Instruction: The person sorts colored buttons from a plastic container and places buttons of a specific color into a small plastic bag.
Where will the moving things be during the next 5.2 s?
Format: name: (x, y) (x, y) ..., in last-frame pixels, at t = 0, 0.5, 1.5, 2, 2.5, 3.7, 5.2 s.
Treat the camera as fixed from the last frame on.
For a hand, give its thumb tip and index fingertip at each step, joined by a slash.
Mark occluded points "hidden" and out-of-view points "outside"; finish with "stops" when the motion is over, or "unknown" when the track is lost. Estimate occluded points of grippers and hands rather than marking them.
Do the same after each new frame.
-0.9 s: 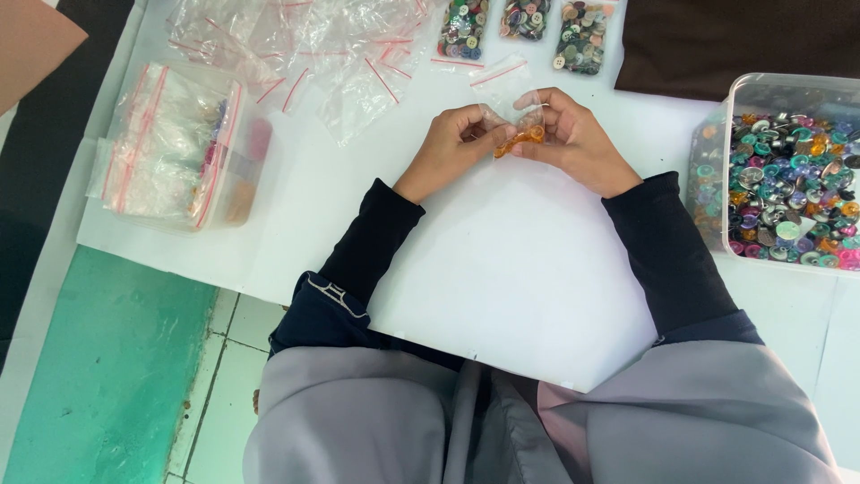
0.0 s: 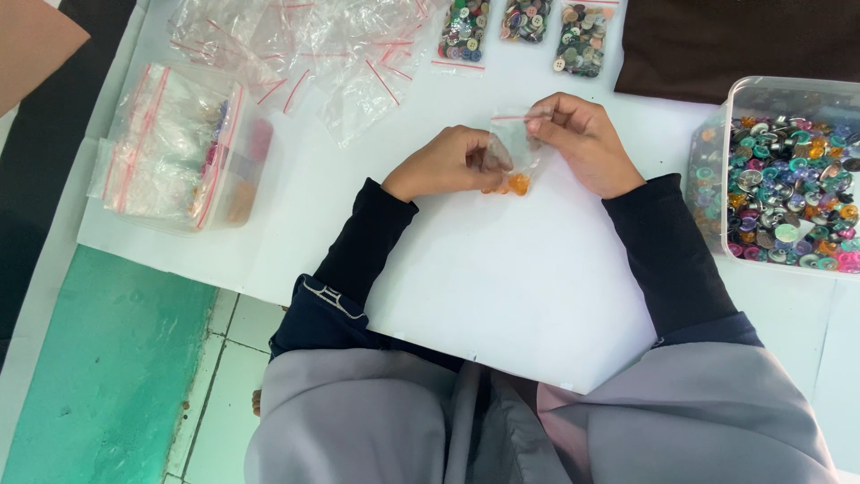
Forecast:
small zip bag of orange buttons: (513, 155) (504, 157) (502, 165) (505, 167) (507, 166) (496, 143) (183, 115)
left hand: (503, 185)/(505, 177) (495, 124)/(497, 128) (504, 130)/(503, 134) (515, 137)/(517, 137) (509, 127)/(517, 134) (476, 95)/(494, 105) (159, 136)/(161, 128)
right hand: (524, 124)/(523, 118) (520, 128)/(522, 123) (518, 131)/(524, 136) (513, 132)/(518, 137) (524, 122)/(527, 132) (498, 157)/(501, 153) (212, 95)/(195, 59)

